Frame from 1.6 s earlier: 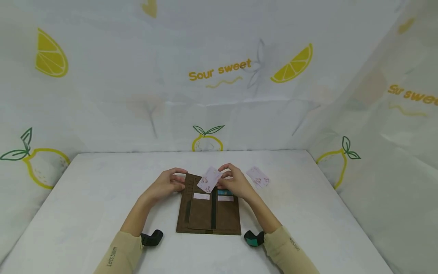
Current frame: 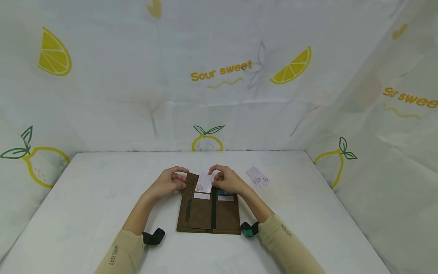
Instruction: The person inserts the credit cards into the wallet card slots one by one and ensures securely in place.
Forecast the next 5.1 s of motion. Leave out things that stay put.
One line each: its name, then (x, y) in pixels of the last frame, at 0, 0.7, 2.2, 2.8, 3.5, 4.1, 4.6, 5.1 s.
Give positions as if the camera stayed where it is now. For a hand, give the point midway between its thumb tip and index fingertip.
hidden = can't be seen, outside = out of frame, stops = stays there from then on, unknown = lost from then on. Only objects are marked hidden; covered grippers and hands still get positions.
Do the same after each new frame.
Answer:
right hand: (215, 181) (213, 186) (212, 192) (212, 193) (228, 176) (260, 166) (260, 173) (261, 173)

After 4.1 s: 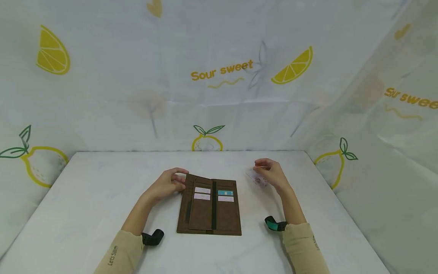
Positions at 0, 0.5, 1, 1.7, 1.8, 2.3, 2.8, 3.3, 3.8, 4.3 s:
pink floral card: (256, 177) (255, 173) (256, 173) (252, 173) (250, 173) (240, 174) (234, 174) (230, 176) (226, 177) (226, 178)
right hand: (260, 166) (260, 174) (262, 174) (261, 166) (259, 166) (250, 168) (245, 169) (240, 170) (236, 172) (236, 173)

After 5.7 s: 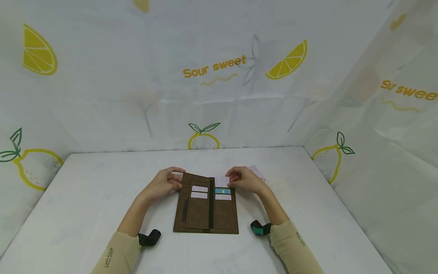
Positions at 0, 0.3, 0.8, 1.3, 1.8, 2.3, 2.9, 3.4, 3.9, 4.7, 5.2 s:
right hand: (232, 183) (233, 184) (232, 186) (233, 187) (232, 184) (240, 174) (258, 166) (259, 170) (258, 172) (259, 169) (259, 165)

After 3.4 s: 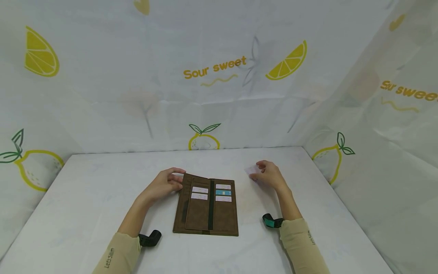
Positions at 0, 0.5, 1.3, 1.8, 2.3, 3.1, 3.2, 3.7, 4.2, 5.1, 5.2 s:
pink floral card: (253, 171) (252, 172) (255, 177) (251, 175) (245, 175) (224, 174) (221, 174) (207, 173) (202, 174) (200, 177) (200, 176)
right hand: (259, 171) (258, 172) (259, 170) (259, 166) (253, 166) (233, 166) (230, 166) (218, 166) (212, 167) (210, 170) (210, 171)

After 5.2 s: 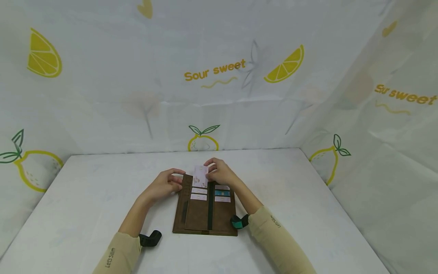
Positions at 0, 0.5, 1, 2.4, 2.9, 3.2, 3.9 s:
pink floral card: (200, 177) (200, 177) (199, 180) (198, 184) stops
right hand: (209, 171) (209, 175) (208, 180) (208, 186) (207, 186) (207, 186) (208, 183)

